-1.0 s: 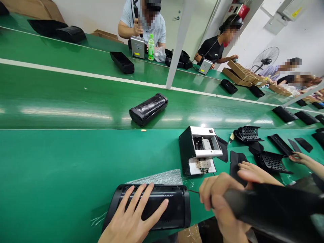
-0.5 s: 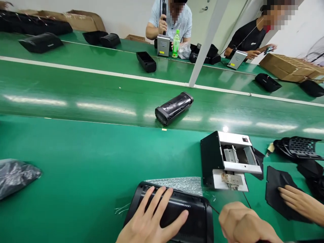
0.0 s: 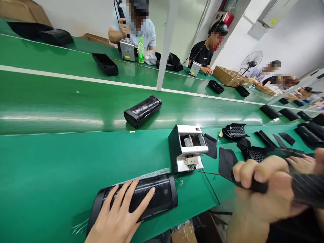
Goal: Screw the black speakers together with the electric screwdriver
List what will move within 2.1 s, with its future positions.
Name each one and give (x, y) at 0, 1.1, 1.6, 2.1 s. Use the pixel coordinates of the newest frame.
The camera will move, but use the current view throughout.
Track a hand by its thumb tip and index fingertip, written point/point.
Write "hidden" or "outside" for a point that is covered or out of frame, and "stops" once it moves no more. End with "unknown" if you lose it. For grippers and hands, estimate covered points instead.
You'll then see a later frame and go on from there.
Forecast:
black cylindrical speaker: (136, 201) (142, 203) (138, 204) (138, 205)
black electric screwdriver: (283, 184) (215, 168) (215, 164) (215, 161)
left hand: (136, 210)/(152, 189) (117, 217)/(110, 185) (114, 212)/(109, 185) (118, 223)/(112, 187)
right hand: (278, 168)/(273, 182) (214, 155)/(227, 159) unknown

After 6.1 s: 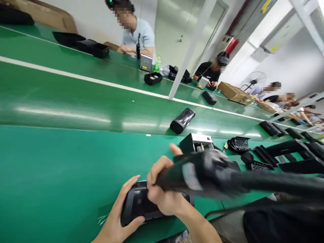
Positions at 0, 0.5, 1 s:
black cylindrical speaker: (152, 201) (157, 199) (166, 200)
black electric screwdriver: hidden (265, 155) (207, 166)
left hand: (141, 209)/(136, 180) (139, 203)/(134, 178) (142, 216)/(132, 177)

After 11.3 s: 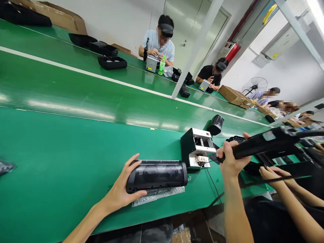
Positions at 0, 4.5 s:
black cylindrical speaker: (157, 175) (144, 103)

